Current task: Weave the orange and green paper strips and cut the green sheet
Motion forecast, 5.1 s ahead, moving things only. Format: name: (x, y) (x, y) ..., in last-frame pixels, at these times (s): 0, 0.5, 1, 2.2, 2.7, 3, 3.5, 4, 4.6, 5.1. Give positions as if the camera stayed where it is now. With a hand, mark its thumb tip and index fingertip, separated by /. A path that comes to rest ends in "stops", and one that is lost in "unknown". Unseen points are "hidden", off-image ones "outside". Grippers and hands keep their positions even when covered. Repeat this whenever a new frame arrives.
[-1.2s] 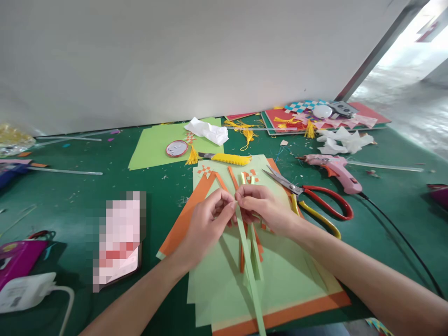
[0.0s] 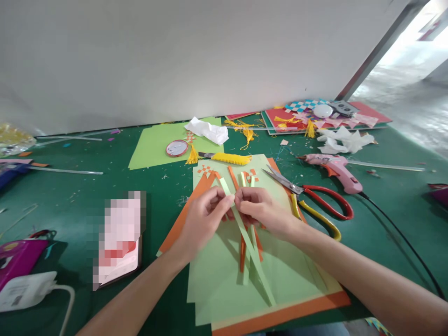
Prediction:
light green paper strip: (247, 241) (238, 213) (222, 194) (222, 189) (257, 186) (310, 164) (280, 183) (278, 193) (276, 203) (272, 215)
orange paper strip: (252, 228) (252, 228) (252, 228) (252, 228) (252, 228) (252, 228) (239, 213) (218, 235) (213, 230) (213, 224)
bunch of green and orange paper strips: (249, 232) (249, 232) (249, 232) (249, 232) (249, 232) (249, 232) (245, 230) (207, 238) (200, 237) (198, 233)
orange and green woven paper piece: (270, 224) (270, 224) (270, 224) (270, 224) (270, 224) (270, 224) (270, 224) (262, 217) (245, 180) (245, 180)
left hand: (235, 196)/(228, 211) (235, 197)/(228, 211) (232, 194)/(228, 207) (235, 199)/(228, 215) (254, 226)/(246, 242) (262, 239)/(266, 232) (255, 232)/(255, 218) (225, 253)/(229, 245) (228, 227)/(225, 200) (255, 224)/(253, 228)
right hand: (239, 209)/(240, 211) (239, 208)/(241, 211) (239, 207)/(241, 211) (245, 182)/(250, 192) (259, 172)/(266, 182) (302, 131)/(305, 150) (273, 160)/(273, 182) (270, 245)/(266, 251) (252, 176)/(245, 178) (245, 191)/(242, 180)

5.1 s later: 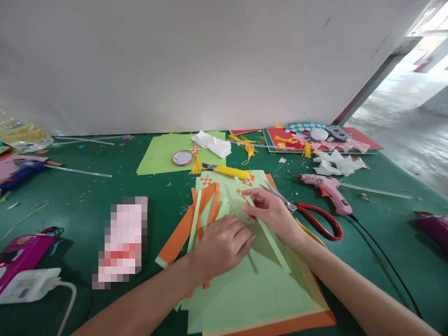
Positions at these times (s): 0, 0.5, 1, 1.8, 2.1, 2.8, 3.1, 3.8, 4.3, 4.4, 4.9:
light green paper strip: (266, 231) (267, 238) (246, 223) (245, 233) (243, 230) (246, 236) (244, 229) (244, 217) (239, 210) (241, 212) (239, 208)
yellow utility knife: (227, 171) (227, 171) (227, 171) (221, 171) (224, 169) (237, 191) (237, 177) (288, 210) (290, 263) (292, 271) (283, 275)
left hand: (251, 238)/(248, 242) (237, 214)/(234, 221) (244, 229)/(243, 235) (254, 261)/(249, 224) (253, 261)/(249, 225) (253, 255)/(246, 229) (253, 256)/(246, 235) (248, 247)/(244, 243) (246, 241)/(242, 236) (246, 243)/(243, 239) (246, 242)/(243, 233)
right hand: (243, 206)/(241, 195) (248, 206)/(240, 190) (243, 210)/(237, 191) (226, 177)/(224, 171) (233, 174)/(227, 169) (242, 199)/(237, 184) (238, 183)/(235, 173) (279, 214)/(275, 190) (298, 272)/(281, 251) (300, 280)/(281, 260) (295, 290)/(275, 268)

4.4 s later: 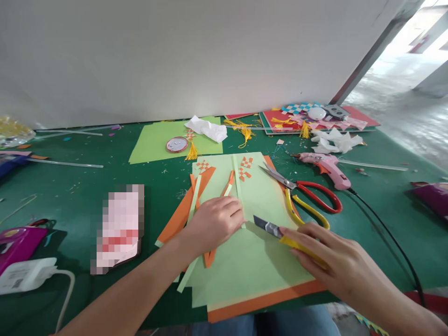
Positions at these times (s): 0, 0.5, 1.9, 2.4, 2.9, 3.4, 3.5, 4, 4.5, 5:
yellow utility knife: (292, 242) (284, 246) (278, 248) (278, 247) (278, 244) (278, 243) (280, 239) (282, 241) (278, 242) (275, 239)
right hand: (300, 250)/(281, 232) (295, 259)/(276, 241) (285, 261)/(270, 241) (284, 257)/(269, 237) (283, 253)/(269, 235) (284, 251)/(270, 233) (286, 248)/(272, 230) (292, 254)/(274, 235) (286, 254)/(269, 234) (279, 247)/(266, 230)

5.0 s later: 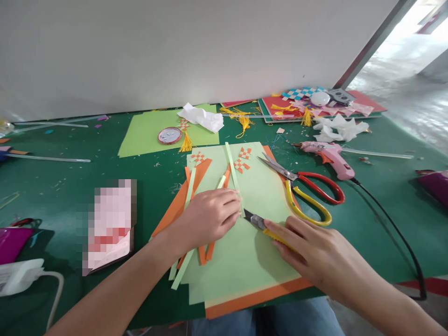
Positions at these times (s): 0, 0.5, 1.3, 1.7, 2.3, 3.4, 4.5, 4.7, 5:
light green paper strip: (234, 179) (235, 179) (235, 179) (235, 179) (235, 179) (235, 182) (238, 192) (238, 191) (239, 198)
yellow utility knife: (276, 235) (272, 227) (278, 235) (272, 225) (271, 224) (266, 213) (267, 214) (265, 210) (268, 217)
left hand: (238, 212)/(239, 214) (239, 213)/(239, 214) (244, 214)/(238, 211) (243, 217)/(239, 213) (242, 217)/(238, 215) (245, 222)/(237, 218) (248, 219)/(241, 194) (249, 219)/(241, 193) (251, 225)/(243, 204)
right hand: (279, 242)/(265, 224) (278, 232)/(266, 215) (285, 243)/(268, 227) (277, 231)/(262, 215) (276, 228)/(263, 213) (269, 217)/(260, 202) (272, 217)/(261, 204) (268, 211)/(260, 199) (272, 221)/(261, 207)

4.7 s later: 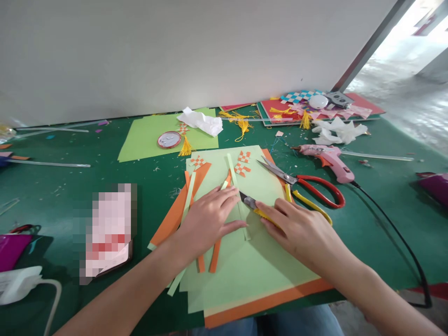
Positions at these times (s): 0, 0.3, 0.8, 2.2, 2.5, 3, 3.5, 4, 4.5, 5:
light green paper strip: (237, 196) (239, 203) (241, 211) (244, 227) (245, 229) (245, 229) (245, 228) (245, 246) (244, 245) (229, 242)
yellow utility knife: (265, 215) (268, 222) (271, 231) (268, 226) (269, 228) (266, 217) (262, 209) (266, 219) (262, 208) (266, 200)
left hand: (249, 224)/(241, 198) (251, 231)/(242, 209) (251, 229)/(238, 197) (248, 223)/(242, 209) (248, 223)/(239, 195) (247, 223)/(237, 196) (248, 224)/(238, 197) (248, 225)/(237, 196) (247, 225)/(236, 196) (245, 219)/(235, 191)
right hand: (268, 217)/(260, 204) (272, 226)/(261, 212) (277, 235)/(264, 220) (274, 229)/(261, 215) (274, 231)/(262, 217) (268, 220)/(258, 207) (264, 211)/(256, 199) (268, 224)/(258, 209) (262, 210)/(253, 198) (268, 203)/(261, 191)

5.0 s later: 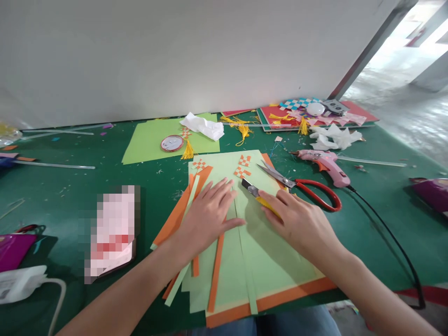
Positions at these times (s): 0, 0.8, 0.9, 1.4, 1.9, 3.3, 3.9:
yellow utility knife: (266, 203) (260, 249) (254, 246) (266, 243) (257, 224) (284, 240) (283, 242)
orange paper strip: (220, 245) (216, 215) (215, 215) (238, 236) (243, 226) (245, 192) (231, 190)
left hand: (246, 221)/(236, 193) (217, 182)/(214, 191) (214, 179)/(211, 191) (235, 194)/(232, 204) (228, 192)/(223, 199) (240, 221)/(242, 214) (240, 222)/(237, 209)
right hand: (268, 206)/(261, 193) (253, 229)/(246, 205) (250, 226)/(243, 204) (272, 230)/(257, 202) (257, 210)/(250, 195) (291, 245)/(272, 226) (290, 250)/(272, 232)

